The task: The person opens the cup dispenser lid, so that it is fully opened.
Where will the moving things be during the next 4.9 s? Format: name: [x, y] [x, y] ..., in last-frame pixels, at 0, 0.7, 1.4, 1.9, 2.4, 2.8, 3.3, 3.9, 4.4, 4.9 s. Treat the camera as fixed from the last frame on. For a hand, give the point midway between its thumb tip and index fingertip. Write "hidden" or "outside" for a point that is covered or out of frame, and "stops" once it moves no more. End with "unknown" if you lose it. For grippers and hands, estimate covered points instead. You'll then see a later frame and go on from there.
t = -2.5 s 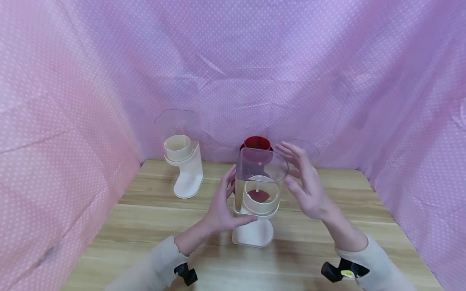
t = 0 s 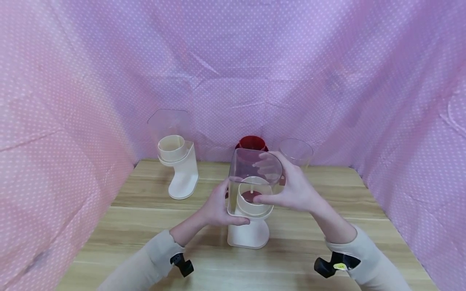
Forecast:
clear rounded dispenser lid: [254, 179] [253, 177] [255, 178] [255, 178] [256, 178] [256, 177] [256, 177] [260, 173] [311, 140] [346, 137]
right hand: [255, 177] [251, 171] [250, 173] [248, 171] [250, 169] [249, 170] [248, 172] [253, 164] [322, 115] [356, 108]

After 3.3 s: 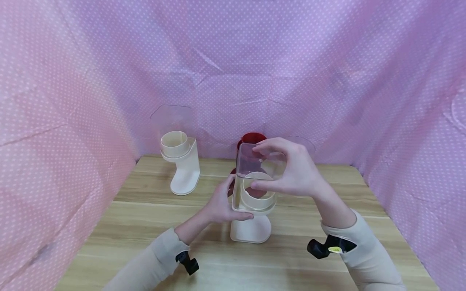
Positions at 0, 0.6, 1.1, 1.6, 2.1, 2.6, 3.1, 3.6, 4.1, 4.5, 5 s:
cream cup dispenser base: [253, 210] [254, 211] [254, 212] [254, 210] [253, 209] [254, 209] [254, 210] [254, 211] [246, 213] stops
clear rounded dispenser lid: [258, 174] [262, 171] [315, 138] [349, 136] [345, 152] [326, 166] [318, 172] [317, 175] stops
right hand: [251, 169] [256, 162] [326, 113] [360, 107] [351, 129] [336, 150] [324, 154] [326, 158] stops

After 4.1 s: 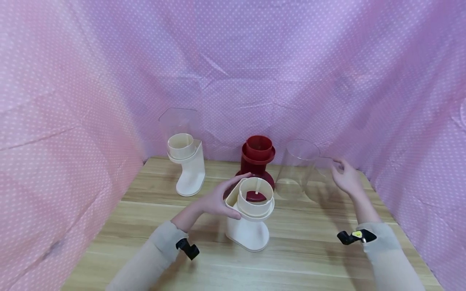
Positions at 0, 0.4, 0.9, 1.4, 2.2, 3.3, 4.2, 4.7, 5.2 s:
cream cup dispenser base: [250, 215] [248, 215] [246, 214] [245, 215] [242, 217] [219, 169] [221, 166] [229, 171] [229, 171]
left hand: [245, 196] [251, 191] [248, 193] [251, 195] [246, 194] [222, 144] [221, 144] [201, 129] [148, 123]
right hand: [333, 162] [333, 163] [333, 163] [333, 164] [334, 163] [332, 163] [333, 163] [335, 141] [231, 133]

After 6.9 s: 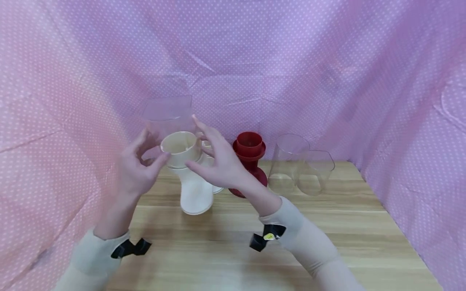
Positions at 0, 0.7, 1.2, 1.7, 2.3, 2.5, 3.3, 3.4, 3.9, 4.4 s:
cream cup dispenser base: [189, 173] [248, 199] [254, 204] [251, 205] [252, 208] [252, 208] [250, 207] stops
clear faceted dispenser lid: [170, 129] [251, 154] [260, 164] [257, 168] [257, 170] [257, 170] [254, 169] stops
left hand: [158, 138] [232, 168] [244, 176] [242, 179] [241, 181] [235, 171] [234, 172] [232, 171] [233, 169] [234, 174]
right hand: [185, 140] [270, 170] [278, 179] [274, 182] [275, 184] [277, 177] [273, 171] [275, 170] [275, 174] [276, 169]

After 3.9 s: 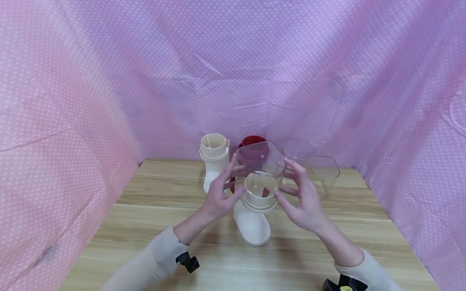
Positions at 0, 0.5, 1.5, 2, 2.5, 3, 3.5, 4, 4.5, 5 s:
left hand: [239, 172] [240, 177] [238, 176] [237, 173] [239, 176] [240, 176] [241, 176] [244, 183] [246, 187] [248, 190]
right hand: [280, 178] [282, 173] [273, 177] [277, 179] [272, 179] [276, 179] [272, 181] [267, 159] [249, 165] [251, 165]

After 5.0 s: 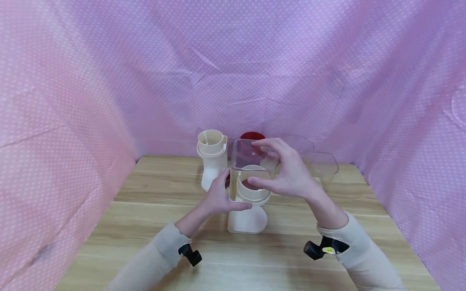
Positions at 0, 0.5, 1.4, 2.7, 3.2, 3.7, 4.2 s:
clear faceted dispenser lid: [254, 167] [255, 166] [255, 166] [248, 164] [273, 152] [323, 131] [348, 132]
right hand: [249, 162] [252, 159] [252, 165] [245, 163] [281, 142] [334, 118] [361, 116]

